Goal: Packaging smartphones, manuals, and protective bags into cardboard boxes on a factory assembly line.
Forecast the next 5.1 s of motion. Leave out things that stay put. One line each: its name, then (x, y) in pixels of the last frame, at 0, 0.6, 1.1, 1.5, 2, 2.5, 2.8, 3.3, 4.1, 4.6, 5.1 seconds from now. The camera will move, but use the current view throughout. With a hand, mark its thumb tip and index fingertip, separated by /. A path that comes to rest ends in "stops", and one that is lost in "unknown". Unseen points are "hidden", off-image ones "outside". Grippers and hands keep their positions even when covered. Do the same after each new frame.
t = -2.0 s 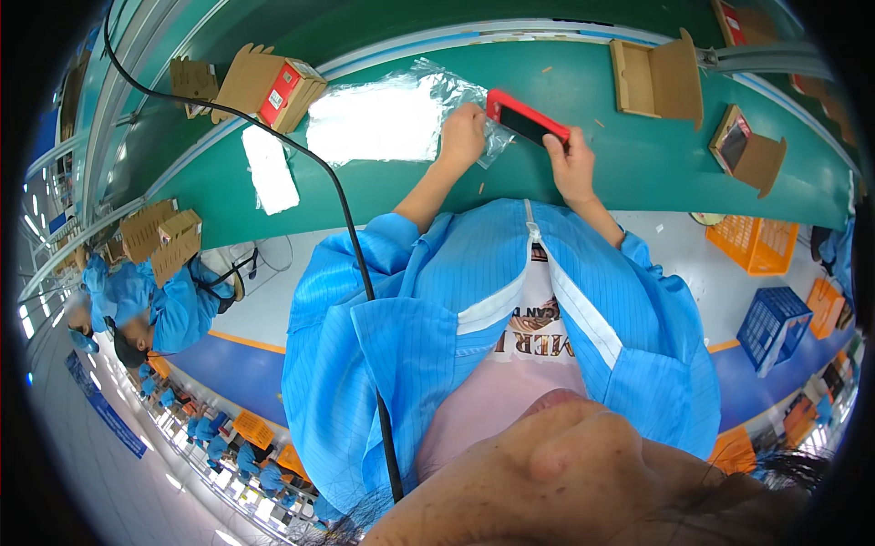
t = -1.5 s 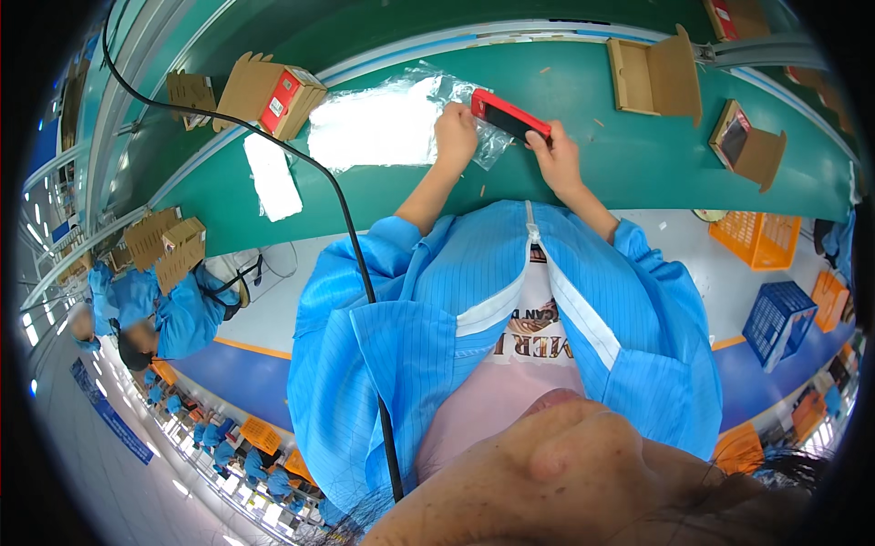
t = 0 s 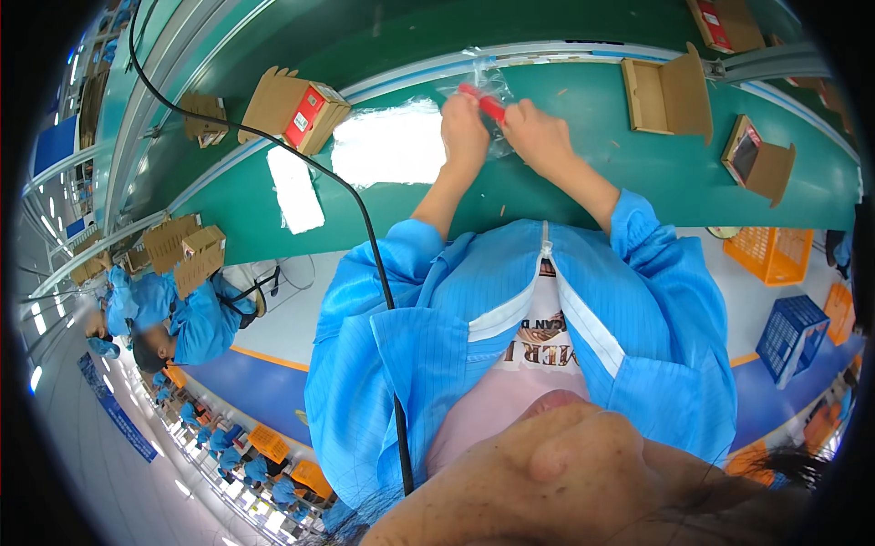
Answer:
red smartphone: (488, 105) (532, 92) (473, 95) (428, 83) (414, 56) (634, 100) (617, 94) (716, 123) (751, 149) stops
clear plastic bag: (481, 96) (533, 94) (479, 95) (437, 86) (429, 61) (632, 101) (617, 94) (716, 123) (751, 149) stops
open cardboard box: (666, 96) (666, 96) (666, 96) (666, 96) (666, 96) (632, 88) (636, 93) (736, 133) (761, 159) stops
clear plastic bag: hidden hidden hidden (530, 123) (530, 123) (530, 123) (530, 123) (530, 123) (478, 93) (543, 94) (503, 85)
left hand: (473, 103)/(471, 102) (527, 134)/(522, 135) (441, 81)/(467, 78) (400, 73)/(410, 66) (393, 48)/(403, 42) (627, 103)/(627, 80) (614, 94)/(602, 58) (509, 77)/(489, 66) (439, 67)/(431, 67) (562, 126)/(554, 123) (494, 112)/(494, 108)
right hand: (510, 124)/(522, 121) (552, 93)/(558, 89) (520, 114)/(532, 78) (520, 108)/(533, 71) (646, 152)/(658, 148) (651, 116)/(652, 110) (654, 118)/(654, 114) (753, 166)/(743, 166) (517, 126)/(517, 138) (573, 104)/(556, 132) (555, 103)/(563, 115)

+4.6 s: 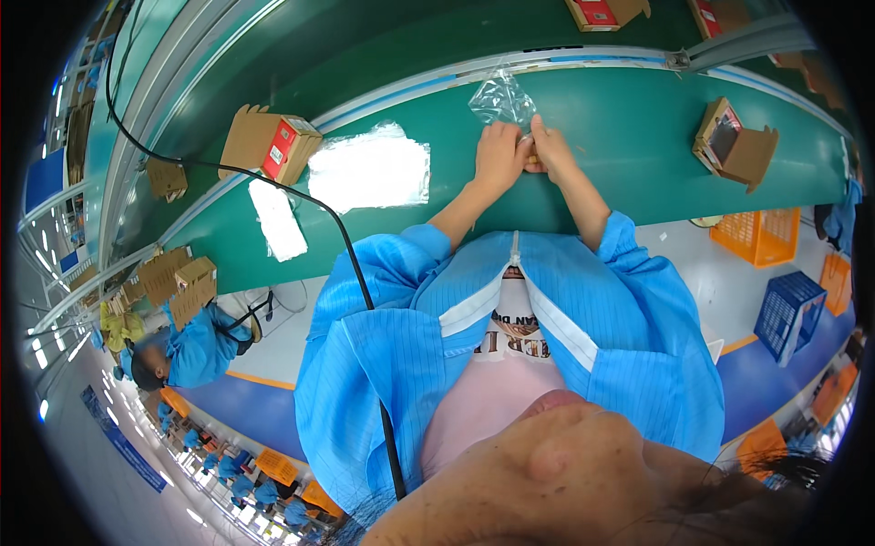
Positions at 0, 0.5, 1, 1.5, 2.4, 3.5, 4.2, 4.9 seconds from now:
clear plastic bag: (503, 106) (459, 104) (465, 120) (469, 120) (465, 116) (502, 136) (547, 116) (538, 125)
red smartphone: (593, 11) (593, 11) (565, 9) (544, 155) (547, 134) (507, 136) (551, 116) (538, 125)
open cardboard box: (606, 12) (606, 12) outside (591, 107) (628, 116) (628, 116) (569, 112) (563, 117)
left hand: (524, 136)/(518, 134) (454, 131)/(454, 127) (471, 164)/(473, 156) (479, 157)/(483, 149) (497, 143)/(496, 140) (483, 143)/(492, 145) (532, 128)/(540, 108) (516, 135)/(513, 108)
right hand: (534, 112)/(522, 142) (515, 114)/(526, 124) (596, 22)/(595, 15) (620, 131)/(617, 112) (567, 146)/(567, 140) (521, 159)/(513, 158) (579, 134)/(583, 130) (582, 134)/(582, 140)

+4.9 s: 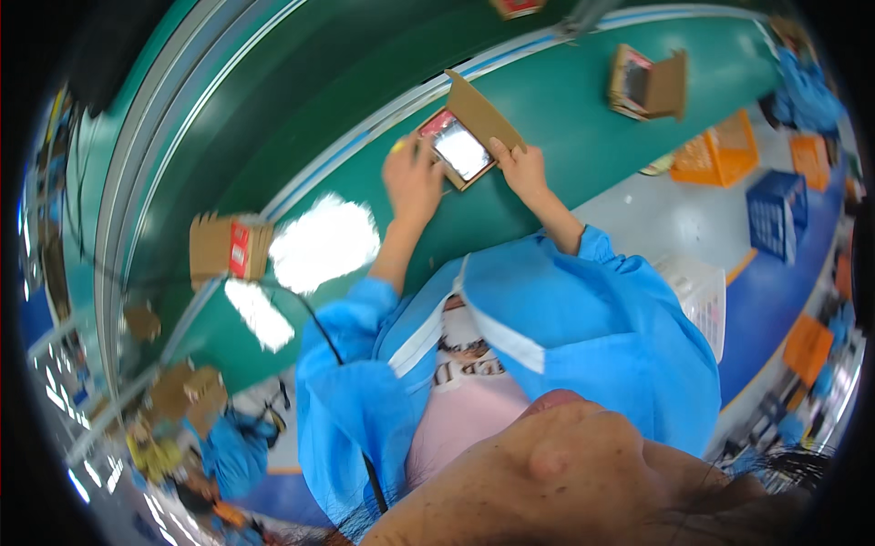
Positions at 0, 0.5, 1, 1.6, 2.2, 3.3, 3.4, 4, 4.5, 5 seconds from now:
clear plastic bag: (457, 147) (646, 78) stops
red smartphone: (457, 147) (646, 78) stops
open cardboard box: (469, 134) (662, 81) stops
red smartphone: (520, 4) (520, 4) (520, 4) (480, 2) hidden (499, 149) (499, 149) (499, 149) (486, 150) (394, 217)
open cardboard box: (520, 7) (520, 7) (520, 7) outside (469, 139) (545, 100) stops
left hand: (438, 166)/(427, 142) (405, 193)/(395, 177) (384, 204)/(373, 193) (430, 215)/(393, 194) (331, 224)/(308, 227) (377, 218)/(376, 218) (374, 217)/(374, 218) (363, 206)/(370, 208) (382, 214)/(380, 214) (361, 215)/(364, 211)
right hand: (498, 140)/(502, 145) (655, 113)/(666, 128) (663, 106)/(659, 114) outside/(528, 0) (547, 121)/(519, 109) (379, 201)/(389, 195) (375, 207)/(387, 212) (390, 194)/(398, 190) (468, 148)/(468, 119) (419, 218)/(422, 203)

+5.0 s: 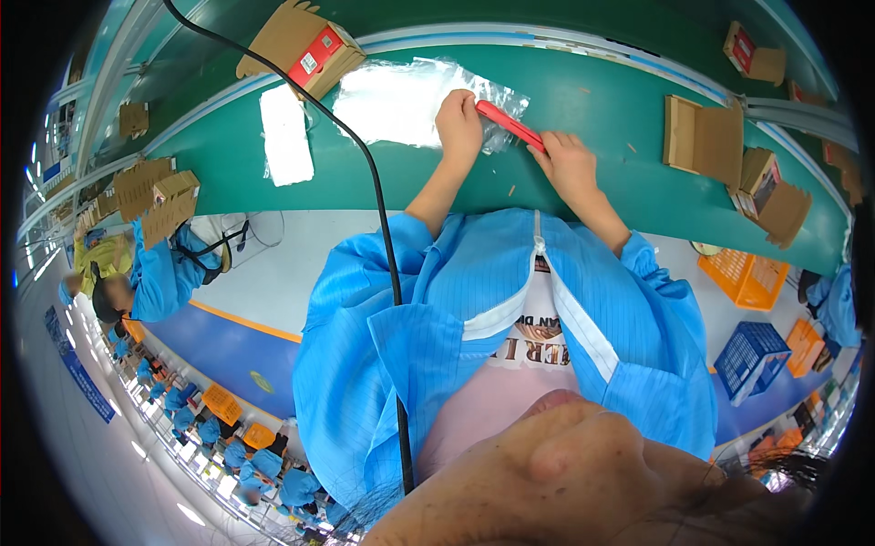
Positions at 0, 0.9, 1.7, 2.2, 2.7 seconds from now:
red smartphone: (511, 126) (514, 62) (644, 72) (626, 95) (636, 99)
open cardboard box: (703, 139) (703, 139) (666, 112) (632, 88) (660, 101)
clear plastic bag: (489, 112) (520, 66) (639, 71) (621, 94) (632, 98)
left hand: (473, 102)/(477, 100) (481, 128)/(480, 115) (635, 84)/(636, 63) (624, 110)/(608, 82) (588, 87)/(595, 64)
right hand: (535, 143)/(545, 132) (537, 74)/(532, 74) (684, 144)/(690, 142) (643, 116)/(645, 113) (665, 130)/(663, 134)

